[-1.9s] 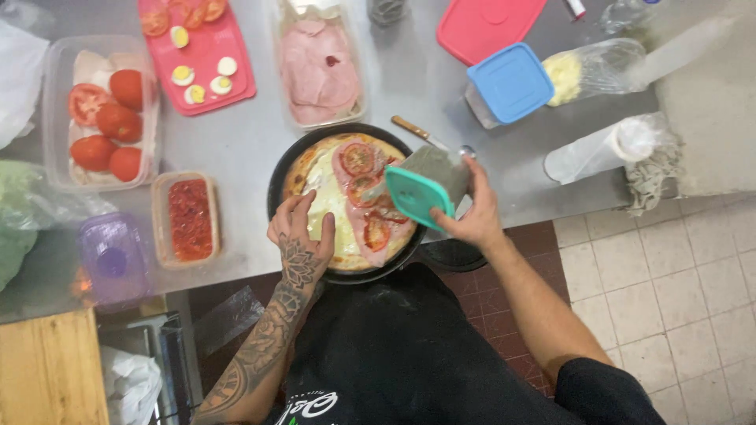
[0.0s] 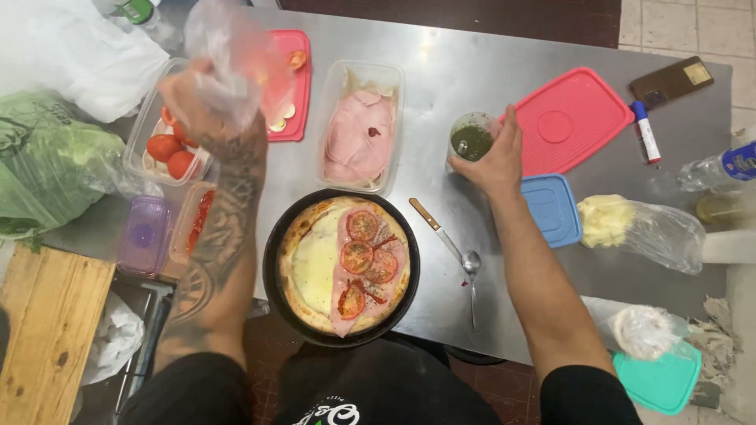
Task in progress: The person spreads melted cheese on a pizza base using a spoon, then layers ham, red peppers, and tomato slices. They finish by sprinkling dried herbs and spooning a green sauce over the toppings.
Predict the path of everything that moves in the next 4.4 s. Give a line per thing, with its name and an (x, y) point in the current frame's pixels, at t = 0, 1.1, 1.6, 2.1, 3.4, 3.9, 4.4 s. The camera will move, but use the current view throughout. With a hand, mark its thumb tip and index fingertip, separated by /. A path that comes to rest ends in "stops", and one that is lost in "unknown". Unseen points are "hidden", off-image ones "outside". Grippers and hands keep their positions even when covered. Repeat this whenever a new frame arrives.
small clear plastic bag: (227, 61) (221, 154) stops
plastic cup of green sauce: (471, 142) (275, 289) (278, 290) (296, 288) (232, 303) (230, 301) (229, 310)
long clear-handled sauce spoon: hidden (295, 288) (287, 302) (319, 305) (344, 258) (335, 269) (327, 318)
left hand: (233, 60)/(208, 70) (318, 308)/(308, 245) (321, 307)/(308, 249) (330, 303)/(316, 246) (254, 306)/(227, 271) stops
right hand: (453, 156)/(514, 108) (296, 295)/(303, 288) (309, 326)/(329, 319) (350, 316)/(370, 310) (362, 253)/(370, 254) (344, 283)/(347, 275) (338, 327)/(336, 316)

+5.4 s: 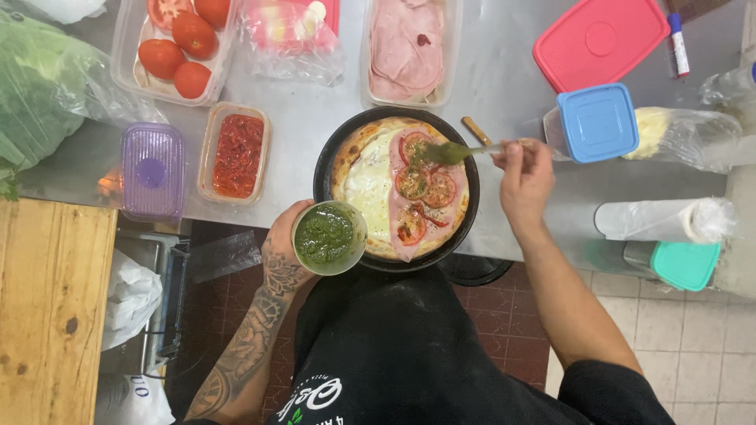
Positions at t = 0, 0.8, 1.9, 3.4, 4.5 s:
plastic cup of green sauce: (328, 237) (327, 233) (400, 232) (325, 227) (296, 239)
long clear-handled sauce spoon: (475, 150) (473, 221) (476, 229) (484, 175) (447, 170)
left hand: (336, 240)/(307, 200) (335, 237)/(310, 199) (397, 245)/(386, 192) (331, 231)/(306, 197) (308, 245)/(280, 208)
right hand: (517, 144)/(519, 142) (485, 244)/(485, 233) (528, 236)/(535, 227) (519, 163)/(522, 163) (479, 154)/(480, 156)

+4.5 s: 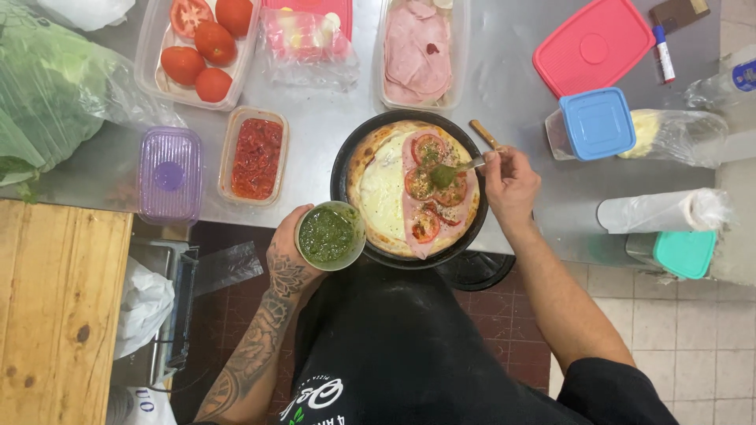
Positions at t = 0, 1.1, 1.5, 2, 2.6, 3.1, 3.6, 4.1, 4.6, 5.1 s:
plastic cup of green sauce: (330, 235) (368, 230) (395, 221) (430, 202) (519, 141) (536, 43) (553, 48) stops
long clear-handled sauce spoon: (467, 166) (509, 175) (481, 243) (494, 227) (551, 169) (578, 31) (600, 26) stops
metal spoon: (534, 197) (534, 197) (534, 197) (534, 197) (534, 197) (534, 197) (537, 187) (538, 227) (546, 204) (546, 204)
purple-lidded container: (170, 175) (170, 175) (170, 175) (170, 175) (170, 175) (170, 175) (170, 175) (170, 175) (136, 166) (119, 164)
left hand: (335, 244)/(308, 208) (376, 237)/(358, 196) (401, 225)/(389, 184) (442, 216)/(429, 168) (525, 156)/(501, 110) (560, 73)/(533, 35) (531, 221)/(528, 203) (273, 214)/(262, 215) (157, 197)/(130, 185) (237, 197)/(223, 177)
right hand: (496, 151)/(496, 154) (549, 178)/(551, 177) (503, 254)/(507, 247) (515, 231)/(514, 227) (607, 201)/(634, 181) (595, 239)/(592, 236) (530, 200)/(537, 191) (539, 180)/(540, 172) (477, 204)/(486, 198) (487, 198)/(495, 196)

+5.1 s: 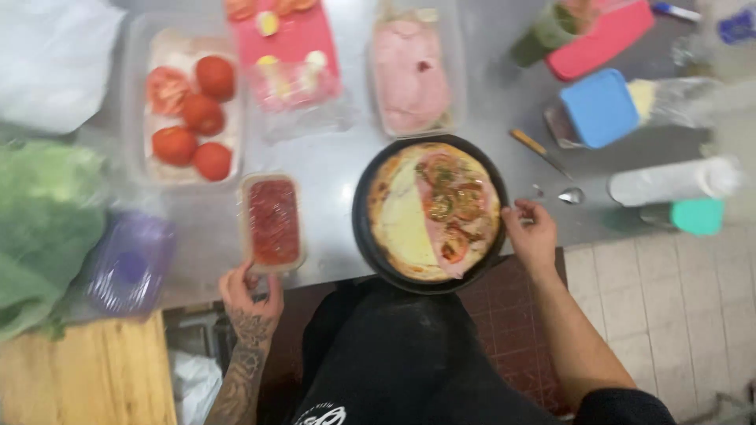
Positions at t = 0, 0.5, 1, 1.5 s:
tub of red peppers: (273, 222) (280, 217) (279, 208) (279, 208)
container with blue lid: (595, 110) (596, 109) (623, 105) (623, 105)
clear tub of ham slices: (416, 71) (416, 71) (416, 71) (396, 39)
left hand: (268, 274)/(250, 259) (285, 262)/(255, 250) (263, 262)/(260, 267) (271, 250)/(270, 257)
right hand: (510, 209)/(516, 204) (607, 128)/(601, 137) (598, 128)/(596, 129) (432, 81)/(429, 93)

